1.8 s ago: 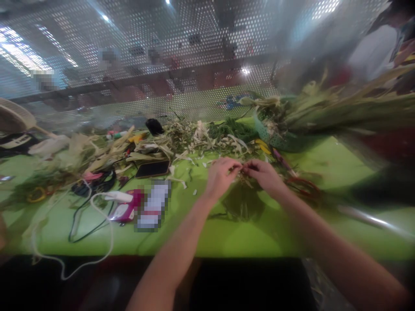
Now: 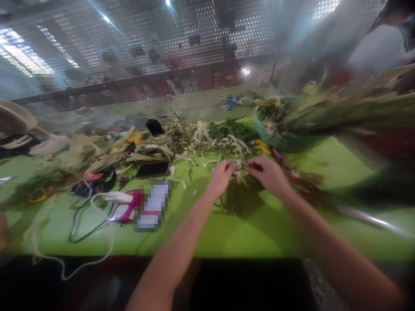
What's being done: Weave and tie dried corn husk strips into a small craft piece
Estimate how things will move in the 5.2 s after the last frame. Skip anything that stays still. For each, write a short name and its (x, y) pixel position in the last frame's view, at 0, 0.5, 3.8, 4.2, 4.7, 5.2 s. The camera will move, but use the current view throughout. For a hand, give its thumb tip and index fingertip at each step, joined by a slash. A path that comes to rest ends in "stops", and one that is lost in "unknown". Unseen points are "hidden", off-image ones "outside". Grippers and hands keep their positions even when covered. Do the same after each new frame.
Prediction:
small woven corn husk piece: (239, 170) (239, 169) (235, 165) (236, 166) (232, 163) (230, 162)
yellow-handled scissors: (298, 184) (298, 184) (271, 187) (270, 186) (283, 187) (288, 191)
left hand: (237, 164)/(234, 170) (235, 160)/(234, 168) (236, 163)/(233, 166) (237, 165)/(235, 166) (231, 160)/(229, 163) (227, 158)/(226, 163)
right hand: (247, 168)/(246, 169) (248, 166)/(248, 169) (263, 195)/(261, 181) (262, 193)/(259, 180) (279, 195)/(273, 183) (200, 218)/(196, 207)

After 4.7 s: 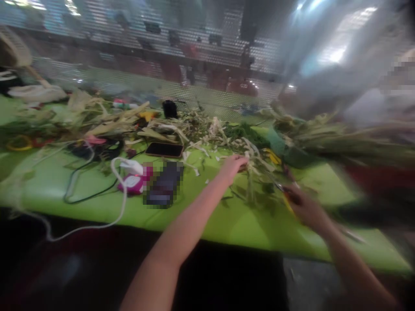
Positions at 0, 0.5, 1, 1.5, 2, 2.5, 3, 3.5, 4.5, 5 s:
small woven corn husk piece: (250, 162) (246, 161) (246, 159) (245, 158) (245, 157) (253, 157) (254, 158) (259, 163) (257, 166) (252, 163)
yellow-handled scissors: (285, 194) (288, 198) (292, 203) (292, 203) (292, 203) (292, 203) (292, 203) (292, 203) (292, 203) (294, 197)
left hand: (251, 159)/(247, 161) (244, 157)/(242, 160) (243, 157)/(245, 159) (239, 153)/(239, 155) (246, 152)/(242, 155) (254, 156)/(251, 157) (254, 160)/(255, 161) (261, 165)/(256, 161) (258, 167)/(256, 168) (254, 160)/(252, 162)
right hand: (285, 199)/(280, 188) (229, 200)/(221, 191) (177, 197)/(171, 197) (218, 167)/(217, 162) (252, 166)/(250, 158) (250, 166)/(252, 167) (256, 163)/(257, 159) (262, 160)/(261, 165) (262, 161)/(261, 162) unknown

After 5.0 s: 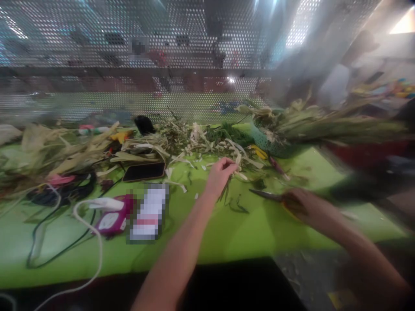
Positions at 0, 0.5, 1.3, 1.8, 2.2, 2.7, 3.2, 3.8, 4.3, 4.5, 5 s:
small woven corn husk piece: (237, 168) (240, 169) (246, 172) (245, 175) (245, 172) (243, 171) (238, 166) (228, 162) (224, 161) (228, 163) (228, 164)
yellow-handled scissors: (287, 190) (288, 184) (271, 185) (272, 183) (266, 169) (262, 166) (267, 159) (255, 162) (247, 176) stops
left hand: (238, 165)/(237, 167) (239, 167)/(238, 169) (245, 174)/(245, 174) (245, 172)/(244, 172) (244, 168)/(241, 169) (242, 169)/(237, 172) (235, 167)/(234, 166) (226, 158)/(224, 160) (224, 155)/(221, 159) (229, 158)/(226, 162) (230, 159)/(226, 163)

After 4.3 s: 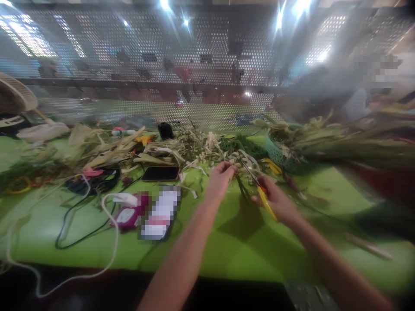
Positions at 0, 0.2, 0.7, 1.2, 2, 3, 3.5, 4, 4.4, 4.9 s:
yellow-handled scissors: (259, 189) (257, 190) (258, 191) (257, 191) (265, 189) (264, 189) (264, 189) (266, 188) (267, 196) (269, 207)
left hand: (237, 166)/(235, 169) (243, 169)/(239, 172) (243, 170)/(240, 173) (244, 171)/(241, 174) (231, 162)/(227, 163) (242, 170)/(237, 168) (242, 171)/(237, 169) (239, 169)/(234, 168) (236, 168)/(231, 168) (240, 171)/(236, 170)
right hand: (251, 196)/(254, 182) (251, 197)/(253, 184) (250, 197)/(253, 185) (251, 195)/(254, 191) (258, 195)/(257, 187) (258, 192)/(254, 190) (260, 191)/(256, 192) (260, 191)/(260, 193) unknown

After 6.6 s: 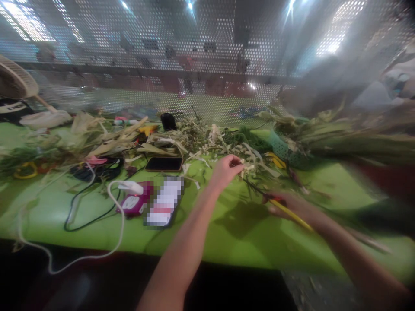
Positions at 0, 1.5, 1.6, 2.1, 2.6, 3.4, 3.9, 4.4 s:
small woven corn husk piece: (245, 168) (241, 165) (241, 165) (246, 170) (251, 172) (253, 173) (248, 170) (249, 170)
yellow-handled scissors: (271, 200) (279, 202) (288, 204) (282, 193) (279, 191) (279, 191) (285, 192) (281, 207)
right hand: (267, 208)/(263, 204) (279, 210)/(276, 204) (287, 208)/(283, 201) (279, 198)/(270, 193) (275, 197)/(269, 197) (275, 195)/(268, 195) (281, 199)/(276, 195) (278, 218)/(274, 211)

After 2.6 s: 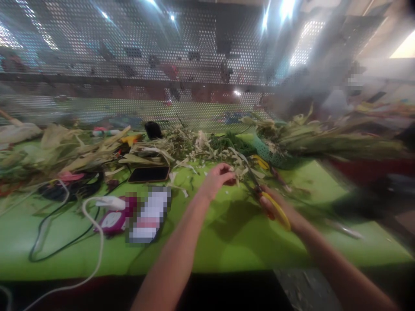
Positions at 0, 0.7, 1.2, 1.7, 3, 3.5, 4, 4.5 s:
yellow-handled scissors: (262, 193) (261, 192) (267, 192) (264, 208) hidden hidden (276, 209) (274, 209)
left hand: (237, 174)/(232, 171) (237, 174)/(232, 172) (234, 172)/(229, 170) (235, 172)/(229, 171) (239, 182)/(236, 179) (239, 182)/(236, 180) (233, 176)/(232, 175) (239, 175)/(236, 173)
right hand: (260, 198)/(255, 199) (259, 197)/(254, 196) (265, 199)/(261, 196) (264, 218)/(260, 212) unknown

